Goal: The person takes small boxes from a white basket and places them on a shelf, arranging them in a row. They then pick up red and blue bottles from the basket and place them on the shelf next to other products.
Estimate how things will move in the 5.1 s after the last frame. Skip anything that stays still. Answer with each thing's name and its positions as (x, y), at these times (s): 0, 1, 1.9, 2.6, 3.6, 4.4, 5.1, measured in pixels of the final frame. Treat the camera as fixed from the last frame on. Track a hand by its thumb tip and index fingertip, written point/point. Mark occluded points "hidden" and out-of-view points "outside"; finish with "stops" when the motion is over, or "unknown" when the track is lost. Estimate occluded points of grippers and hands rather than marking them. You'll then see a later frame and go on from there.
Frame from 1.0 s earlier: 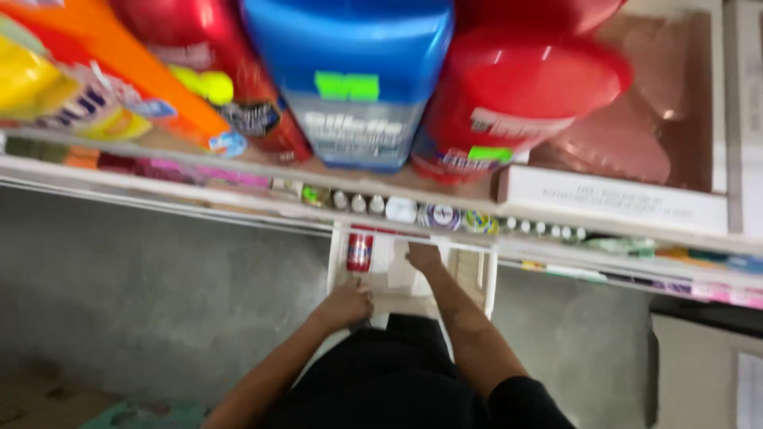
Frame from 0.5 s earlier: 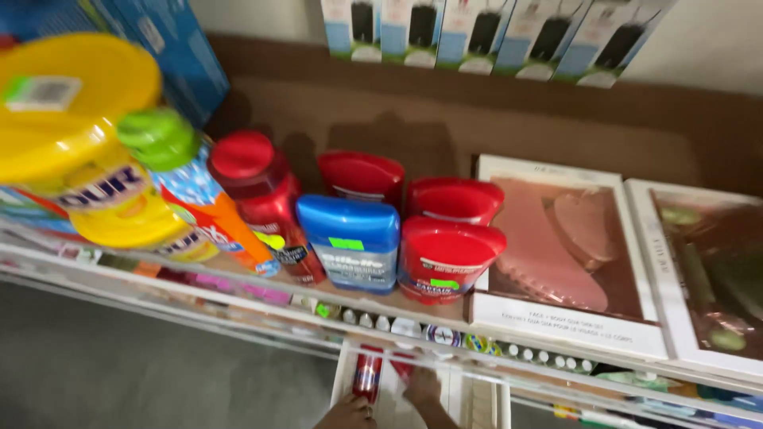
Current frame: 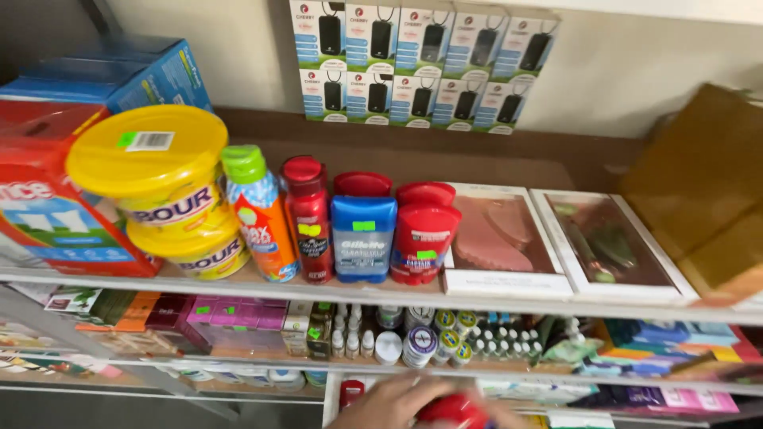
red deodorant stick: (451, 412) (435, 163) (436, 172) stops
red deodorant stick: (352, 394) (352, 394) (352, 394) (352, 394) (352, 394) (357, 410) (361, 420)
left hand: (440, 424)/(451, 395) (437, 162)/(440, 148) (433, 167)/(439, 155) (422, 195)/(430, 178) (435, 222)/(430, 196) (431, 422)/(409, 412) outside

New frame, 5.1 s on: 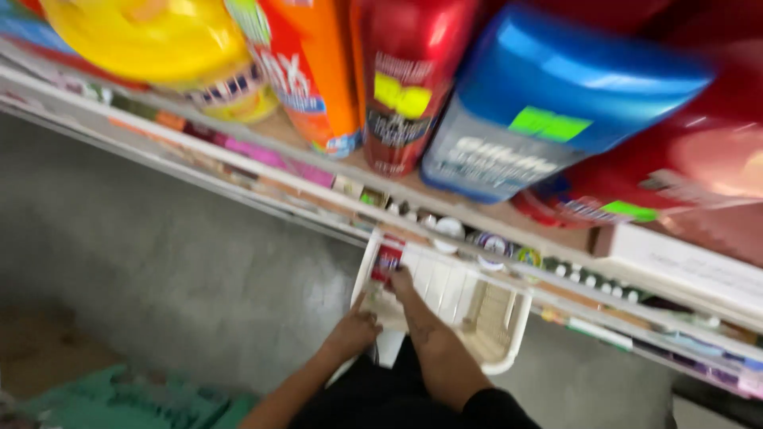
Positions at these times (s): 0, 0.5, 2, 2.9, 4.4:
red deodorant stick: (386, 261) (414, 290) outside hidden outside
left hand: (372, 333)/(373, 332) (402, 302)/(392, 259) (619, 294)/outside unknown
right hand: (382, 271)/(386, 272) (419, 311)/(417, 279) outside outside outside

